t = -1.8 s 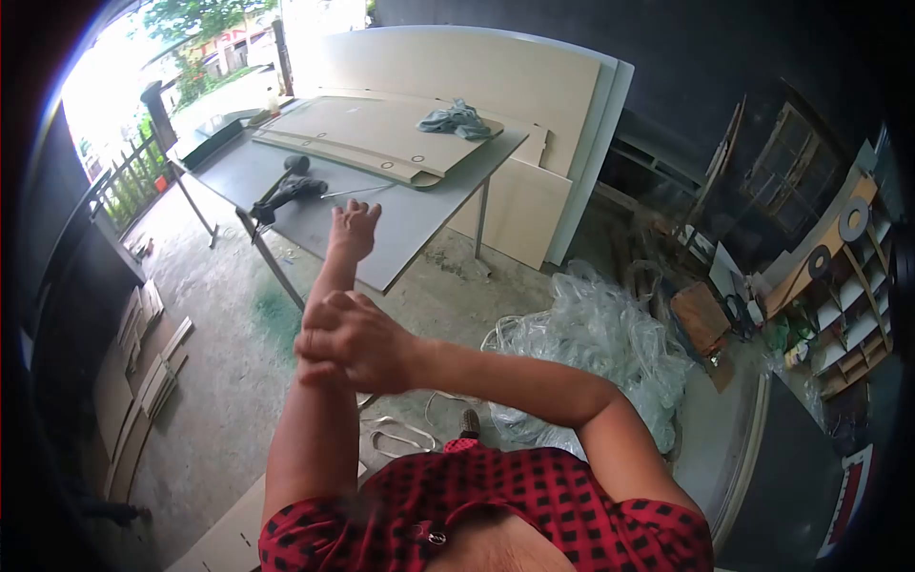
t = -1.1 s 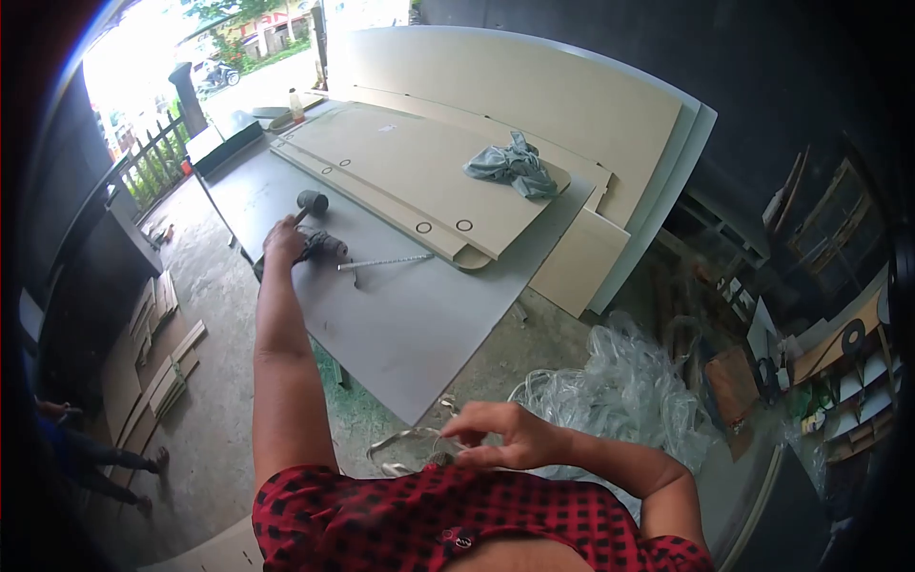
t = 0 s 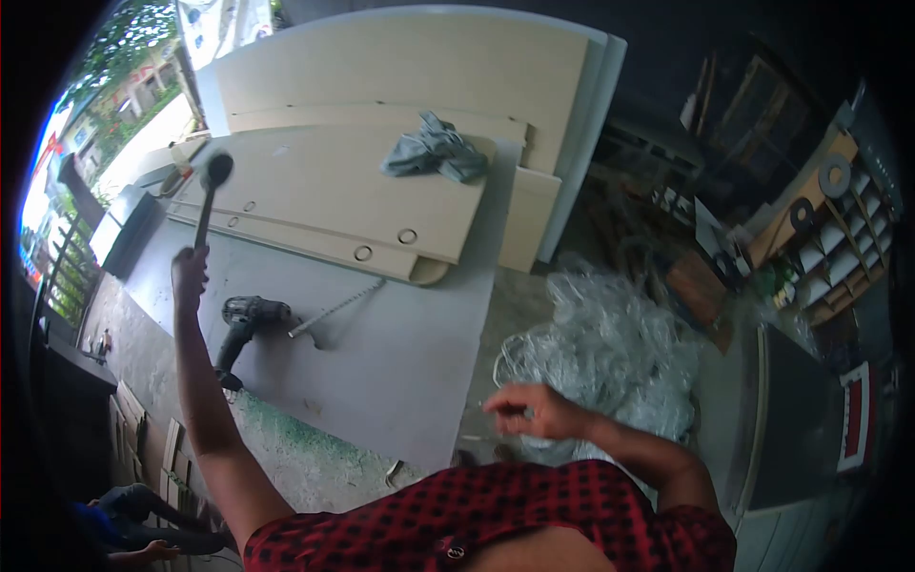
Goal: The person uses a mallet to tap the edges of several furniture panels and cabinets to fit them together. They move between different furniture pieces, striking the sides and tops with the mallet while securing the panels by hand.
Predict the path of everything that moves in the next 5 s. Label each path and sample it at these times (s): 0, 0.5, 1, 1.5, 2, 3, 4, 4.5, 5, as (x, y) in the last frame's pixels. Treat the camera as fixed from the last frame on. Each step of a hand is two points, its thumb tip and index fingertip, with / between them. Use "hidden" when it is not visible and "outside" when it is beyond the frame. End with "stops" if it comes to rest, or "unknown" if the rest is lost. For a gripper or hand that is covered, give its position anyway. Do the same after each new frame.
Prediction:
rubber mallet with wooden handle: (207, 209) (551, 221) (710, 304) (720, 376) (687, 279) (714, 159) (704, 146) (680, 139) (678, 138)
left hand: (205, 249)/(203, 257) (558, 285)/(557, 279) (641, 371)/(630, 343) (620, 287)/(612, 264) (597, 165)/(589, 154) (628, 137)/(630, 116) (626, 135)/(623, 112) stops
right hand: (499, 427)/(488, 409) (585, 289)/(560, 263) (701, 315)/(694, 301) (708, 384)/(708, 387) (678, 290)/(679, 294) (715, 161)/(712, 165) (705, 149)/(703, 153) (684, 140)/(682, 144) (683, 139)/(681, 143)

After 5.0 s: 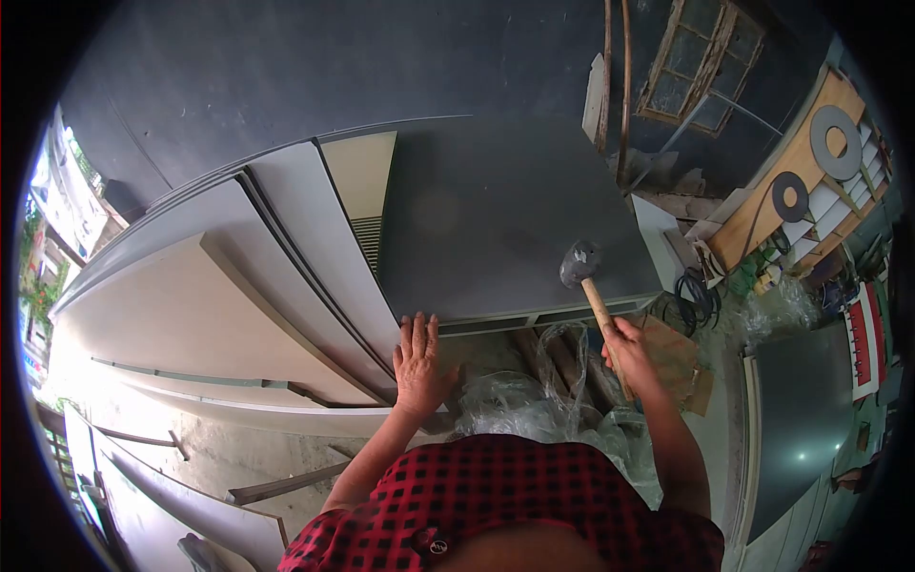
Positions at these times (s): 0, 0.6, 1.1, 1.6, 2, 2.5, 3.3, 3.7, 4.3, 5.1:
rubber mallet with wooden handle: (595, 302) (497, 317) (480, 322) (542, 265) (643, 241) (640, 241) (524, 204) (493, 219) (488, 221) (397, 207)
right hand: (606, 325)/(601, 329) (516, 340)/(516, 346) (494, 344)/(504, 352) (551, 285)/(545, 288) (640, 246)/(638, 255) (641, 248)/(639, 255) (528, 215)/(527, 223) (497, 229)/(499, 238) (494, 231)/(495, 241) (402, 219)/(407, 228)

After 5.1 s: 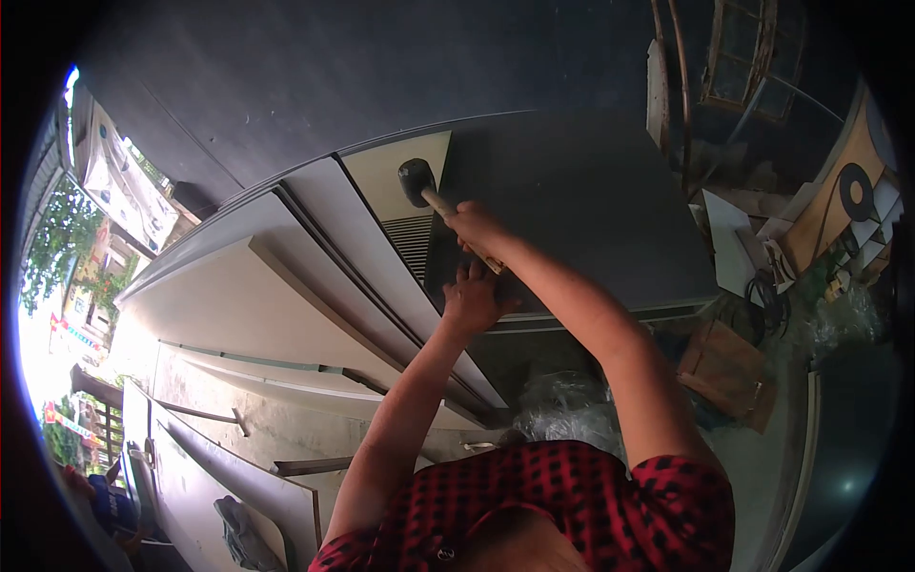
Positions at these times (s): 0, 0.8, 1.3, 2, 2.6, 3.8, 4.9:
rubber mallet with wooden handle: (440, 206) (443, 212) (665, 223) (812, 289) (785, 199) (727, 152) (684, 125)
left hand: (516, 304)/(494, 262) (514, 306)/(499, 272) (519, 304)/(501, 266) (519, 302)/(501, 263) (524, 269)/(488, 236) (525, 261)/(494, 226) (578, 225)/(524, 197)
right hand: (446, 217)/(452, 226) (444, 220)/(445, 228) (666, 242)/(660, 249) (814, 309)/(802, 312) (791, 213)/(785, 221) (728, 147)/(722, 152) (691, 130)/(691, 140)

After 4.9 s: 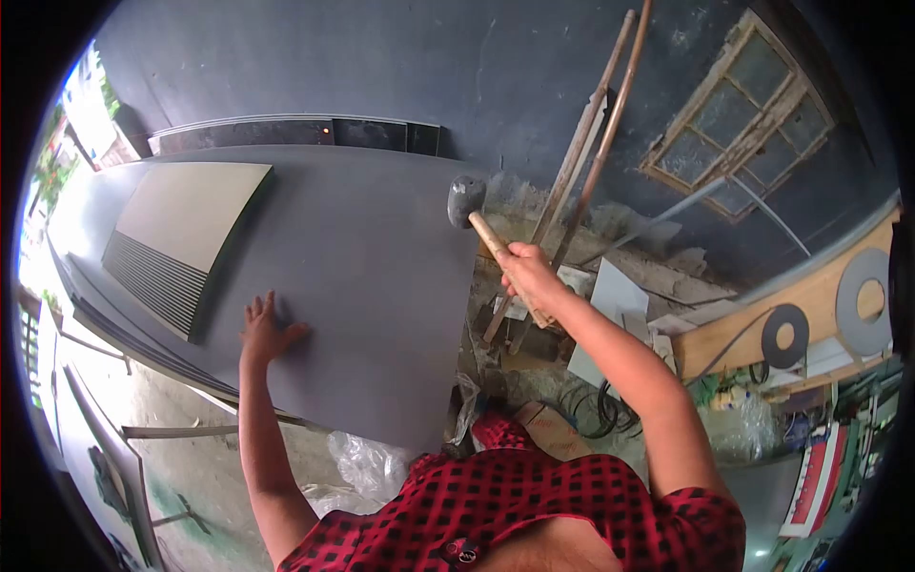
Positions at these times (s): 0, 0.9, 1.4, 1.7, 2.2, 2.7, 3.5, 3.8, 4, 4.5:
rubber mallet with wooden handle: (492, 240) (481, 193) (487, 180) (481, 180) (463, 166) (435, 174) (488, 129) (503, 115) (480, 115) (371, 136)
left hand: (304, 332)/(267, 288) (337, 313)/(287, 274) (337, 315)/(287, 275) (336, 315)/(287, 275) (338, 316)/(288, 274) (334, 317)/(289, 279) (336, 313)/(289, 270) unknown
right hand: (497, 252)/(495, 263) (490, 205)/(492, 216) (495, 190)/(499, 201) (489, 189)/(493, 199) (470, 174)/(475, 184) (437, 176)/(441, 184) (493, 136)/(495, 146) (510, 123)/(512, 133) (487, 122)/(490, 132) (375, 143)/(381, 150)

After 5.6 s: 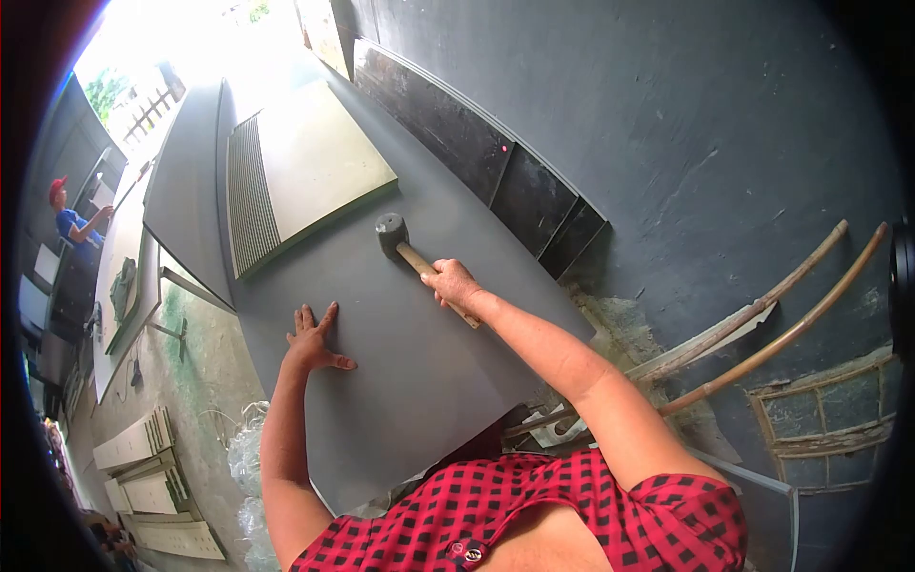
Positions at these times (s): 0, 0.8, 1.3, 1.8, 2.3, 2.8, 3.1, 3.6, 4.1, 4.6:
rubber mallet with wooden handle: (416, 260) (523, 338) (667, 403) (667, 509) (663, 491) (594, 390) (590, 362) (558, 316) stops
grey-brown wooden pole: (701, 345) (701, 345) (701, 345) (701, 345) (701, 345) (701, 345) (701, 345) (701, 345) (667, 375) (701, 412)
orange-brown bamboo pole: (743, 372) (743, 372) (743, 372) (743, 372) (743, 372) (743, 372) (743, 372) (743, 372) (743, 372) (724, 427)
left hand: (352, 375)/(331, 305) (347, 370)/(339, 301) (356, 368)/(344, 306) (349, 362)/(340, 304) (353, 363)/(341, 304) (567, 434)/(564, 406) (601, 392)/(598, 394) (569, 335)/(566, 345) stops
right hand: (422, 276)/(429, 283) (537, 369)/(534, 352) (654, 432)/(653, 426) (644, 534)/(651, 522) (643, 513)/(641, 513) (584, 437)/(605, 408) (593, 422)/(606, 392) (667, 361)/(687, 371) (664, 355)/(664, 361) (693, 399)/(694, 402)

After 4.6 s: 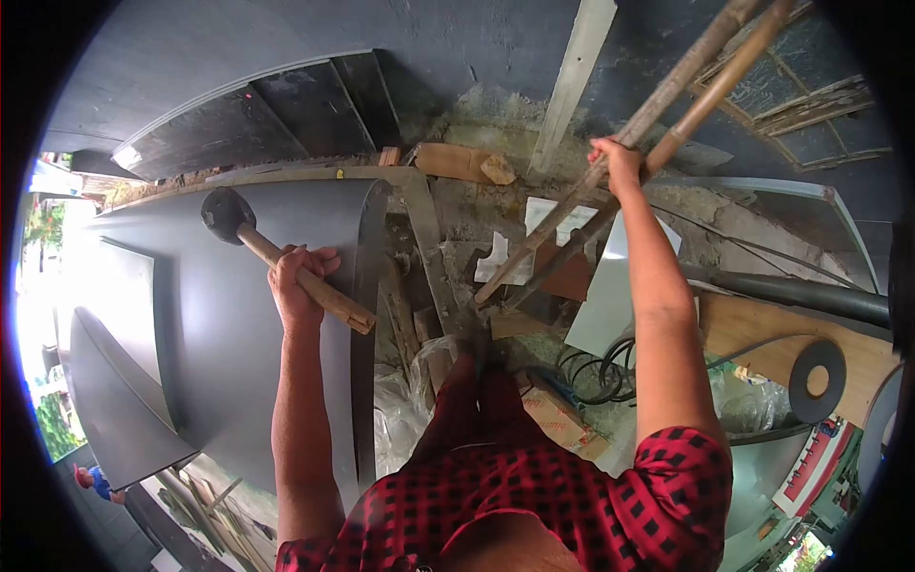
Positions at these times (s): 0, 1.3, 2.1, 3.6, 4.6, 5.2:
rubber mallet with wooden handle: (270, 253) (261, 243) (264, 242) (194, 213) (136, 213) (137, 216)
grey-brown wooden pole: (618, 149) (629, 100) (605, 22) (605, 22) hidden hidden
orange-brown bamboo pole: (659, 157) (677, 107) (651, 8) (651, 8) hidden hidden
left hand: (295, 250)/(309, 262) (287, 250)/(303, 258) (291, 238)/(308, 252) (277, 242)/(242, 241) (271, 243)/(241, 241) (269, 242)/(241, 240)
right hand: (595, 139)/(600, 142) (590, 110)/(607, 134) (341, 245)/(350, 238) (219, 193)/(231, 183) (152, 213)/(160, 205) (154, 215)/(162, 209)

